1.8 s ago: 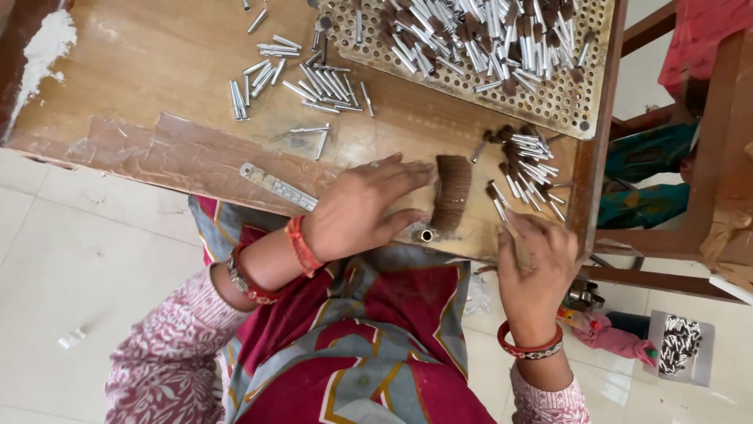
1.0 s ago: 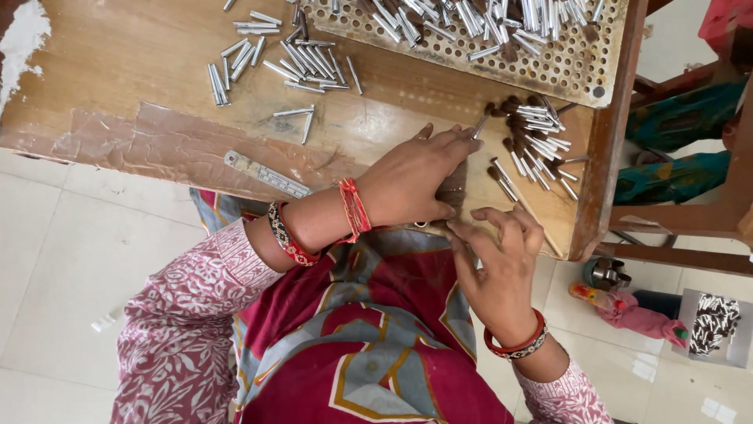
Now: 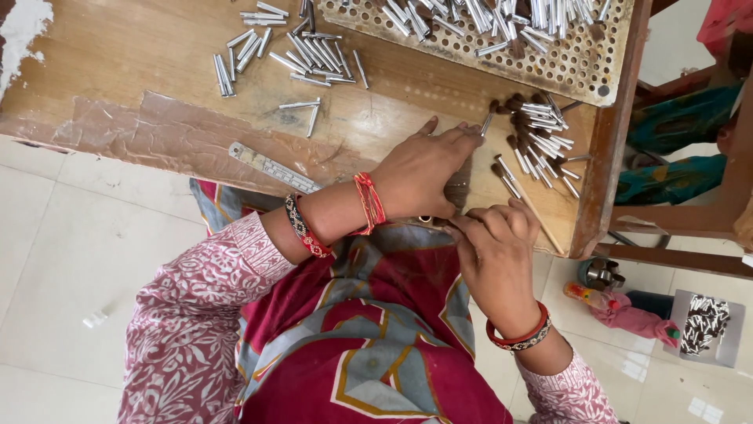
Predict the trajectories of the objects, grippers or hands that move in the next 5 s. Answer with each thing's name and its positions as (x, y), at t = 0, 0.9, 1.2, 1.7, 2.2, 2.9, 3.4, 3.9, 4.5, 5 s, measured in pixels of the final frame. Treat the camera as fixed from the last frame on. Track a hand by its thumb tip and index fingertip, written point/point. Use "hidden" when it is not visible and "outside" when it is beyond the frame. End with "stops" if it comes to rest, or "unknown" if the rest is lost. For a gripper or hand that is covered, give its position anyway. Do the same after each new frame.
small brass cup mold: (425, 219) (425, 219) (425, 219) (425, 219) (417, 225) (424, 230) (419, 236) (427, 225) (433, 225) (440, 225)
tuft of brown bristles: (451, 224) (430, 242) (431, 261) (425, 269) (441, 232) (428, 227) (424, 234) (432, 222) (434, 221) (441, 221)
silver metal tube: (299, 105) (299, 105) (299, 105) (299, 105) (299, 105) (299, 105) (299, 105) (299, 105) (317, 113) (331, 119)
left hand: (448, 211)/(476, 139) (408, 250)/(401, 233) (419, 267)/(420, 260) (421, 271)/(423, 271) (412, 237)/(412, 212) (410, 238)/(421, 223) (413, 246)/(418, 204) (401, 225)/(402, 186) (336, 126)/(341, 108) (335, 125)/(330, 113)
right hand: (455, 234)/(456, 220) (439, 248)/(437, 238) (435, 271)/(436, 261) (429, 278)/(430, 262) (447, 241)/(448, 234) (432, 241)/(435, 222) (428, 257)/(435, 223) (423, 229)/(430, 212) (427, 232)/(432, 217) (428, 232)/(435, 217)

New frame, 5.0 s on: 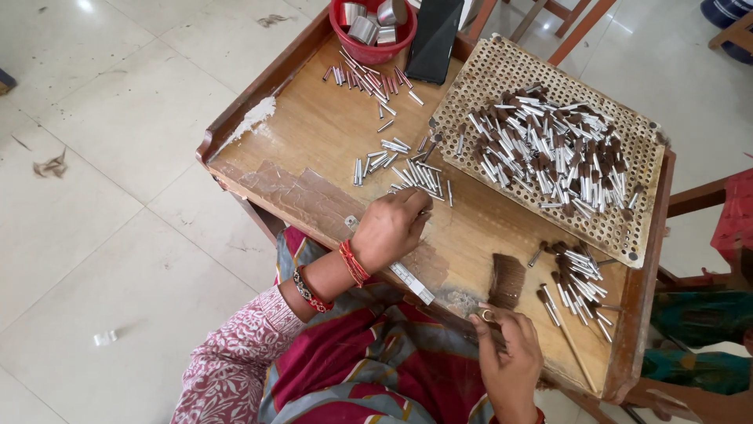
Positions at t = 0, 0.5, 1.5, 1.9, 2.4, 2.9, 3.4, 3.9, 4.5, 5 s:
small brass cup mold: (487, 316) (482, 311) (474, 307) stops
tuft of brown bristles: (488, 313) (483, 310) (477, 307) (475, 310) (476, 337) (478, 344) (475, 351) (468, 346) (487, 345) (483, 335)
left hand: (425, 217)/(425, 208) (472, 321)/(463, 294) (462, 316)/(466, 302) (468, 320)/(468, 303) (465, 333)/(476, 345) (464, 340)/(467, 347) (461, 344)/(461, 348) (459, 343)/(461, 347) (404, 173)/(403, 176) (440, 247)/(469, 222)
right hand: (475, 320)/(483, 309) (479, 322)/(484, 304) (473, 315)/(477, 297) (478, 313)/(479, 307) (484, 343)/(484, 332) (491, 348)/(491, 336) (466, 358)/(475, 330) (478, 355)/(477, 338) (496, 354)/(497, 341) (489, 343)/(490, 330)

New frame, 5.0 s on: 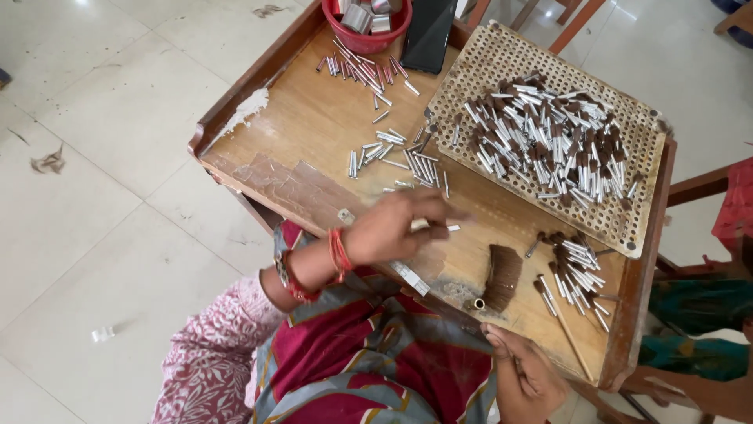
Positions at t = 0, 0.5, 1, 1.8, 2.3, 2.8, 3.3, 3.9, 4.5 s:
tuft of brown bristles: (485, 329) (475, 338) (473, 337) (470, 336) (478, 348) (477, 346) (481, 341) (471, 336) (460, 303)
silver metal ferrule: (445, 228) (467, 335) (465, 336) (463, 331) (465, 334) (467, 339) (470, 334) (461, 334) (448, 289)
left hand: (442, 241)/(471, 216) (459, 321)/(460, 318) (456, 321)/(459, 320) (453, 321)/(455, 315) (454, 326)/(455, 318) (454, 329)/(455, 324) (452, 327)/(455, 320) (453, 328)/(453, 322) (446, 293)/(450, 287)
right hand: (491, 337)/(492, 324) (482, 341)/(485, 335) (478, 340)/(483, 332) (472, 342)/(478, 320) (462, 349)/(492, 308) (479, 354)/(485, 332) (464, 362)/(489, 333) (470, 344)/(484, 325) (562, 333)/(573, 319)

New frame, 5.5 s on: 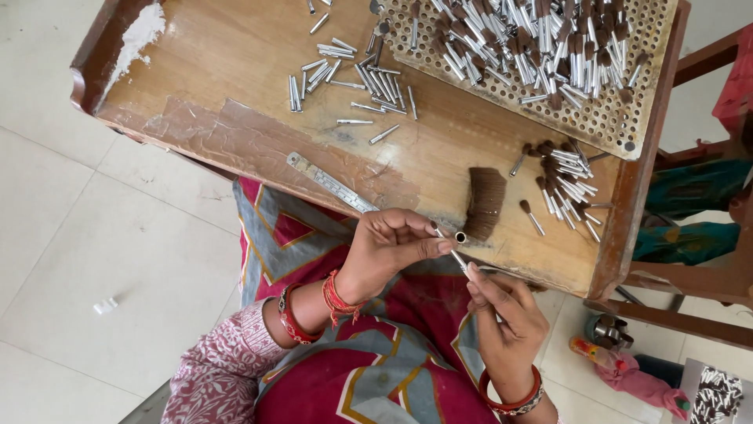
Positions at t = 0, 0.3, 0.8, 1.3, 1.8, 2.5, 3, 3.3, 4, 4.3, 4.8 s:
thin wooden stick: (485, 294) (537, 242) (551, 237) stops
tuft of brown bristles: (433, 225) hidden hidden hidden (443, 271) (405, 237) (404, 237) (514, 211) (535, 200) stops
silver metal ferrule: (447, 244) (441, 242) (459, 266) (460, 269) (452, 271) (415, 246) (414, 246) (523, 224) (548, 217) stops
left hand: (436, 244)/(434, 235) (444, 251)/(447, 235) (453, 279)/(454, 264) (452, 282)/(452, 271) (432, 294)/(439, 278) (359, 240)/(378, 214) (366, 242)/(382, 218) (411, 238)/(417, 207) (485, 224)/(499, 196) (485, 229)/(521, 162) (482, 228)/(519, 169)
right hand: (473, 290)/(476, 267) (538, 250)/(542, 243) (460, 271)/(465, 260) (466, 273)/(469, 263) (451, 283)/(453, 277) (422, 259)/(421, 243) (422, 259)/(418, 243) (524, 239)/(530, 224) (514, 271)/(490, 240) (491, 257)/(494, 245) (497, 259)/(494, 247)

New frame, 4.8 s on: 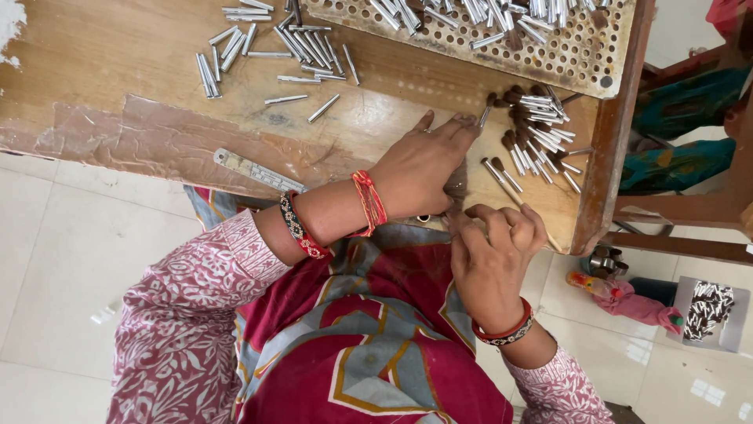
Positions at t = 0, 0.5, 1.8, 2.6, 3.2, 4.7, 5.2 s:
small brass cup mold: (424, 218) (424, 218) (424, 218) (427, 227) (423, 228) (446, 226) (431, 228)
silver metal tube: (286, 99) (286, 99) (286, 99) (286, 99) (286, 99) (339, 135) (337, 206)
left hand: (443, 198)/(475, 126) (449, 184)/(471, 118) (425, 265)/(422, 267) (407, 233)/(420, 216) (409, 236)/(419, 208) (320, 142)/(314, 106) outside
right hand: (460, 231)/(455, 219) (450, 230)/(450, 218) (432, 275)/(433, 258) (442, 229)/(443, 219) (426, 250)/(438, 210) (437, 229)/(443, 212) (430, 234)/(430, 224)

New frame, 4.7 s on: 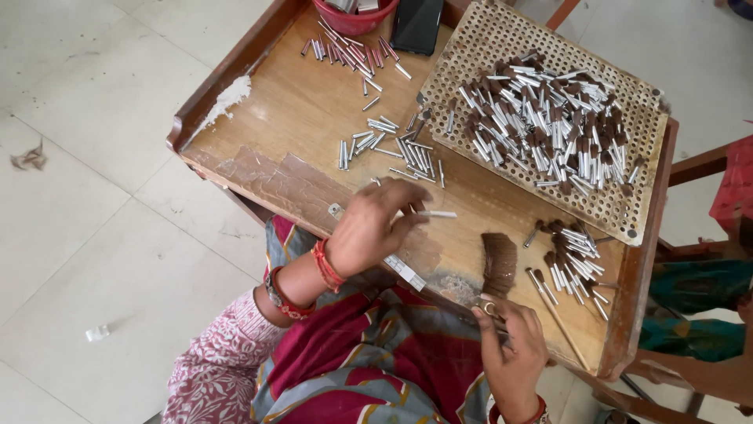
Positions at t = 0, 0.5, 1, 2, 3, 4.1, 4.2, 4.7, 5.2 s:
small brass cup mold: (489, 309) (474, 309) (480, 309) (474, 300) stops
silver metal tube: (437, 214) (437, 257) (437, 320) hidden hidden hidden hidden hidden hidden
left hand: (416, 216)/(421, 192) (402, 423)/outside (413, 313)/(427, 311) (465, 308)/(464, 296) (465, 331)/(467, 319) (452, 339)/(451, 341) (453, 343)/(450, 345) (446, 326)/(445, 327) (402, 189)/(408, 183)
right hand: (480, 311)/(488, 297) (470, 316)/(473, 307) (475, 315)/(482, 304) (472, 321)/(476, 297) (492, 325)/(491, 316) (459, 357)/(469, 324) (457, 355)/(466, 327) (466, 346)/(468, 331) (475, 347)/(476, 333)

